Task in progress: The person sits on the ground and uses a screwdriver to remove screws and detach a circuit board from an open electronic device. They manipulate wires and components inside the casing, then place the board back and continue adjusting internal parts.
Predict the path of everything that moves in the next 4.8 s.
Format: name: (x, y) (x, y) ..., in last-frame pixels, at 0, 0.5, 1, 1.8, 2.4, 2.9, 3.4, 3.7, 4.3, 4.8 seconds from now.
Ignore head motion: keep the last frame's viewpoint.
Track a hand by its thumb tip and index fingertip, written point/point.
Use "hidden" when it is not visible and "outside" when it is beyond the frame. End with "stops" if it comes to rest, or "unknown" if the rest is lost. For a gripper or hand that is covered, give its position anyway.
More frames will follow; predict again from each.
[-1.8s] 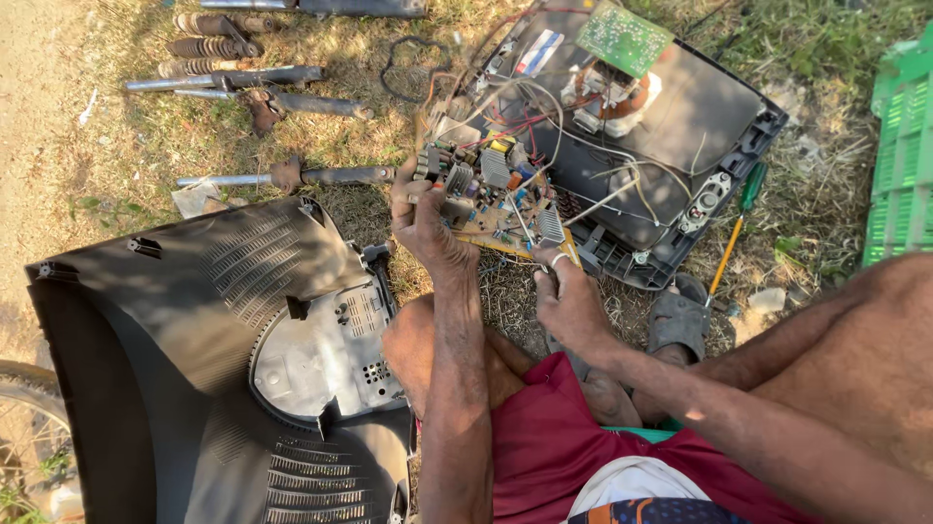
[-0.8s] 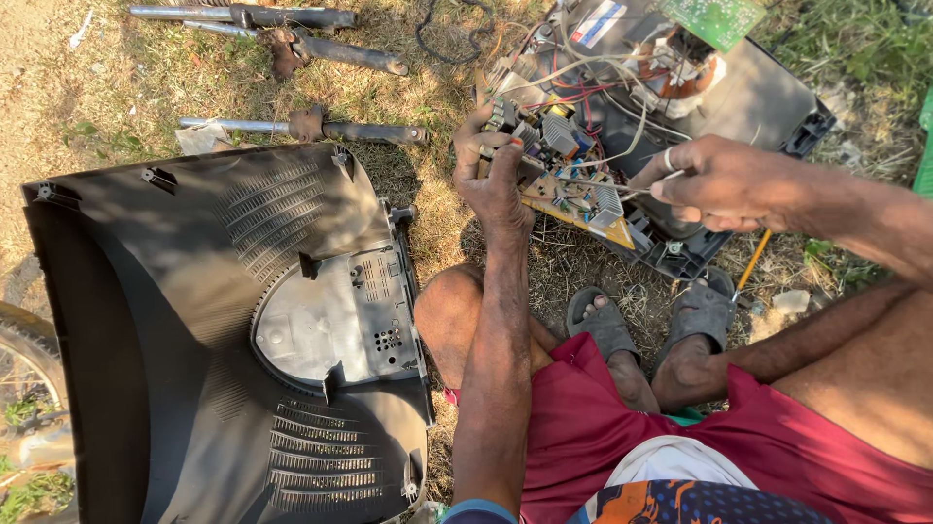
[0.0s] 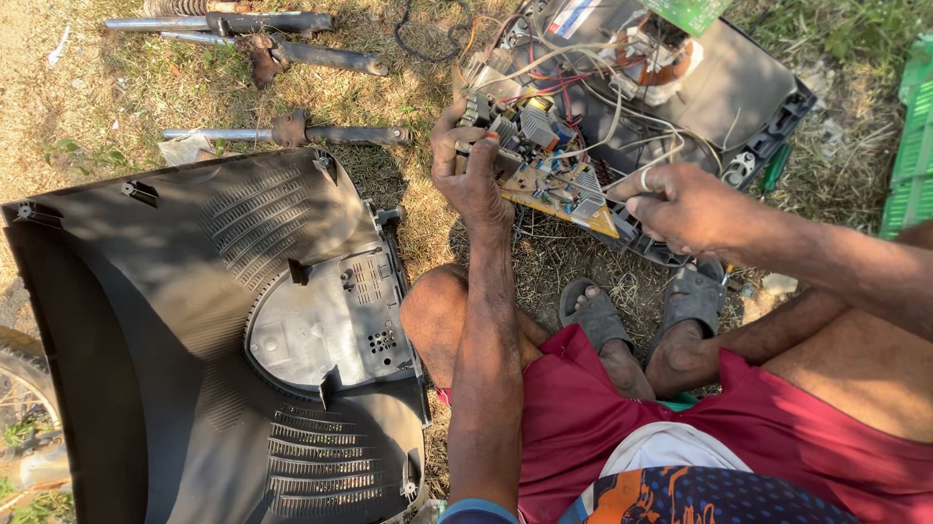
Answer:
long screwdriver with orange-brown handle: (620, 198) (621, 198) (585, 229) (612, 219) (641, 211) (618, 214) (570, 229) (564, 221) (596, 230) (568, 238)
left hand: (491, 140)/(485, 138) (495, 140)/(490, 139) (481, 145)/(468, 131) (482, 148)/(475, 150) (494, 153)/(487, 155) (500, 157)/(494, 161) (480, 160)/(467, 141) (469, 147)/(458, 154) (481, 150)/(470, 155) (485, 150)/(479, 151)
right hand: (636, 209)/(617, 199) (635, 203)/(617, 192) (592, 237)/(584, 220) (629, 236)/(611, 217) (657, 200)/(633, 199) (634, 229)/(617, 221) (573, 258)/(573, 237) (569, 246)/(582, 222) (605, 246)/(592, 234) (571, 261)/(572, 246)

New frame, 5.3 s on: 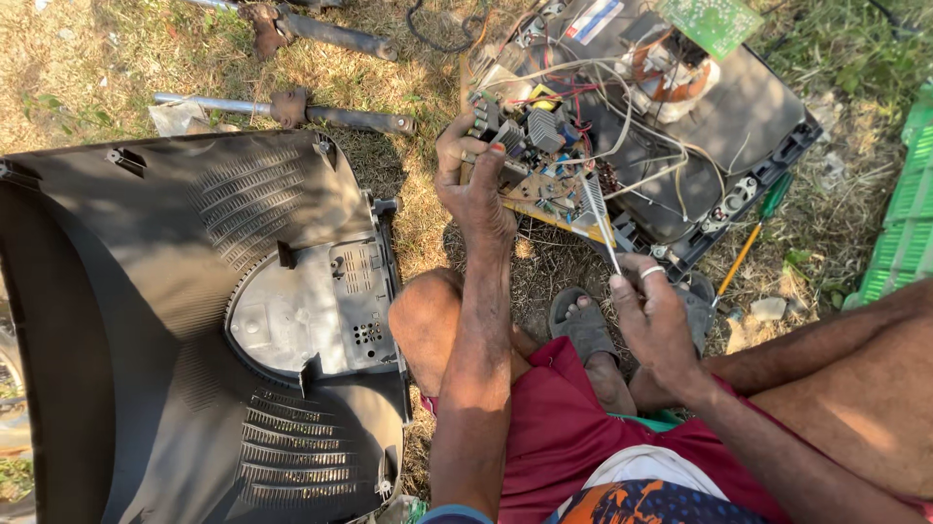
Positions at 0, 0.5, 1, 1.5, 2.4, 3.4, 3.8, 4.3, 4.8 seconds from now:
large circuit board: (536, 154) (531, 153) (514, 148) (501, 147) (509, 146) (504, 131) (490, 134) (498, 126) (554, 108)
long screwdriver with orange-brown handle: (612, 259) (631, 115) (625, 123) (607, 98) (613, 154) (552, 91) (886, 153) (769, 147) (762, 172)
bundle of beige wires: (639, 143) (639, 143) (639, 143) (657, 83) (629, 128) (549, 81) (741, 163) (689, 187) (703, 198)
left hand: (499, 151)/(486, 153) (487, 144)/(474, 136) (577, 175)/(592, 133) (530, 119)/(518, 113) (495, 157)/(407, 170) (510, 163)/(470, 177) (460, 143)/(410, 154) (479, 136)/(431, 136) (515, 139)/(482, 116)
right hand: (604, 276)/(606, 257) (619, 146)/(613, 139) (599, 129)/(593, 140) (587, 116)/(581, 130) (591, 159)/(589, 178) (536, 104)/(542, 118) (809, 164)/(814, 201) (756, 142)/(746, 159) (745, 150)/(746, 146)

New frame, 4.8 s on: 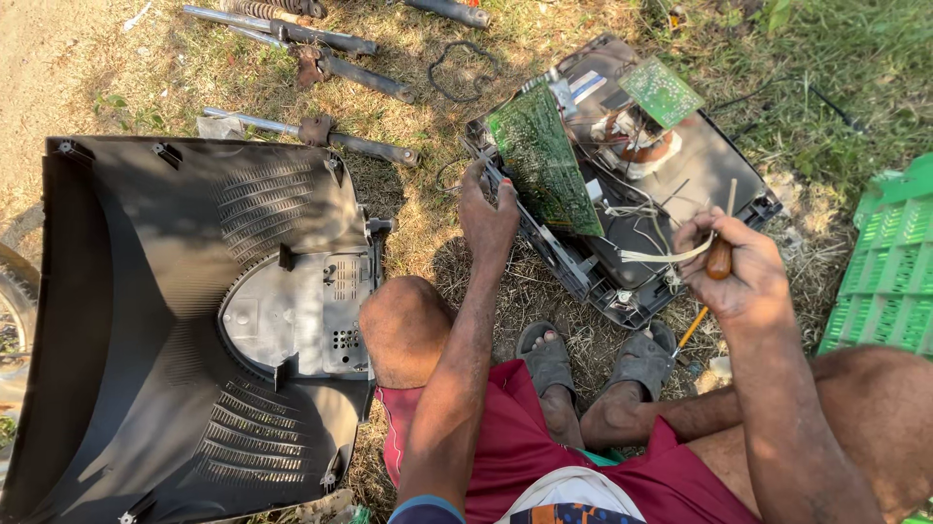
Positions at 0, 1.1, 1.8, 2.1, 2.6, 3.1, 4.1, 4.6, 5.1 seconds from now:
large circuit board: (544, 160) (588, 110) (516, 169) (511, 178) (520, 178) (535, 189) (518, 154) stops
long screwdriver with orange-brown handle: (725, 237) (770, 193) (696, 221) (665, 242) (649, 253) (701, 169) (623, 191) (641, 197) (645, 203)
bundle of beige wires: (659, 250) (665, 228) (628, 250) (616, 232) (616, 232) (616, 232) (616, 232) (625, 218) (613, 216)
left hand: (506, 183)/(480, 160) (588, 63)/outside (489, 203)/(505, 129) (477, 210)/(475, 125) (482, 158)/(483, 103) (517, 146)/(518, 102) (585, 122)/(574, 87) (592, 140)/(585, 99) (568, 127)/(557, 100)
right hand: (711, 216)/(712, 213) (714, 220)/(713, 209) (663, 240)/(658, 231) (653, 257)/(658, 252) (640, 273)/(641, 268) (677, 186)/(694, 185) (627, 202)/(626, 187) (620, 208)/(627, 192) (629, 210)/(629, 210)

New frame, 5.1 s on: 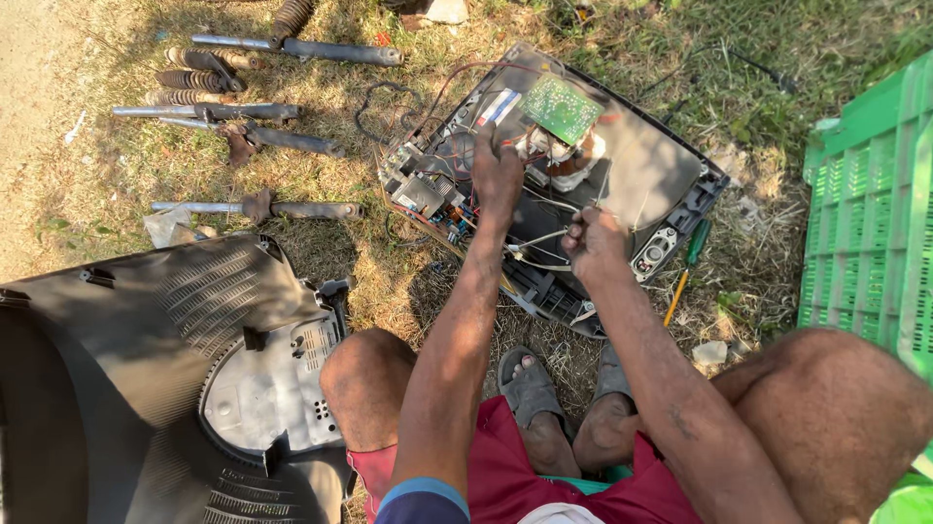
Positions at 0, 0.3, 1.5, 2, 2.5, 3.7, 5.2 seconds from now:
long screwdriver with orange-brown handle: (599, 201) (606, 228) (585, 211) (576, 136) (675, 146) (649, 187) (628, 191)
bundle of beige wires: (542, 245) (555, 233) (561, 267) stops
left hand: (504, 144)/(489, 119) (507, 139)/(490, 118) (497, 158)/(486, 146) (526, 235)/(527, 214) (546, 213)/(548, 192) (516, 180)/(525, 170) (574, 159)/(544, 105)
right hand: (585, 211)/(586, 210) (586, 213)/(601, 200) (570, 222)/(573, 208) (579, 155)/(572, 162) (663, 170)/(657, 173) (651, 217)/(645, 211) (633, 211)/(634, 208)

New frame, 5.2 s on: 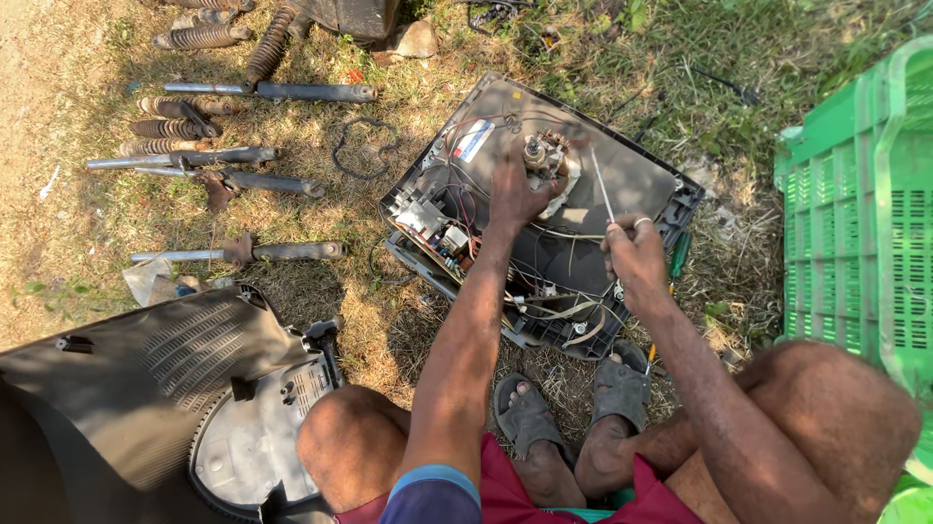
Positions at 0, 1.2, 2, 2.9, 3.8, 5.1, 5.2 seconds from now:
large circuit board: (436, 236) (436, 236) (436, 236) (436, 236) (462, 263) (448, 244) (448, 244)
long screwdriver with orange-brown handle: (608, 208) (610, 188) (630, 137) (600, 181) (702, 109) (692, 185) (681, 200)
bundle of beige wires: (557, 306) (557, 306) (557, 306) (557, 306) (557, 306) (595, 295) (597, 303)
left hand: (553, 179)/(519, 130) (553, 125)/(531, 109) (572, 143)/(545, 113) (569, 137)/(550, 137) (434, 130)/(441, 121) (582, 257)/(588, 250) (607, 256)/(615, 239)
right hand: (615, 227)/(616, 224) (606, 208)/(608, 196) (627, 146)/(627, 138) (621, 170)/(618, 179) (690, 143)/(684, 162) (696, 214)/(708, 203) (701, 228)/(711, 219)

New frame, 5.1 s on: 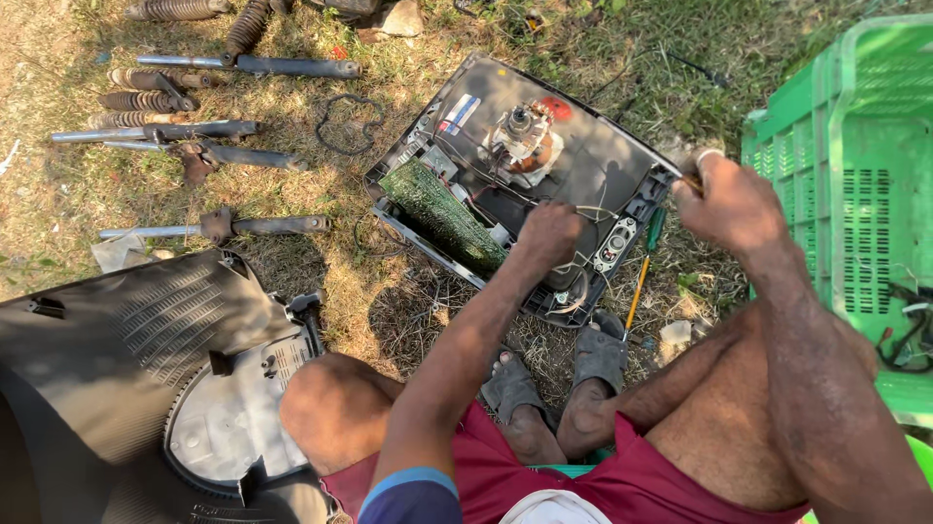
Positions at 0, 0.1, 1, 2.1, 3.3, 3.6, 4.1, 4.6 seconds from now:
long screwdriver with orange-brown handle: (668, 166) (657, 181) (653, 311) (650, 295) stops
bundle of beige wires: (576, 269) (578, 278) (545, 276) (495, 139) (447, 242) (450, 242) (458, 247) (468, 244)
left hand: (563, 238)/(568, 231) (587, 237)/(594, 221) (600, 233)/(593, 219) (576, 215)/(569, 200) (471, 221)/(485, 256) (475, 220)/(492, 255) (474, 217)/(494, 252) (495, 219)/(511, 255)
right hand: (671, 189)/(683, 179) (676, 203)/(685, 196) (656, 293)/(667, 281) (590, 95)/(588, 138) (552, 260)/(540, 228) (532, 256)/(520, 230) (570, 252)/(555, 222) (595, 261)/(595, 259)

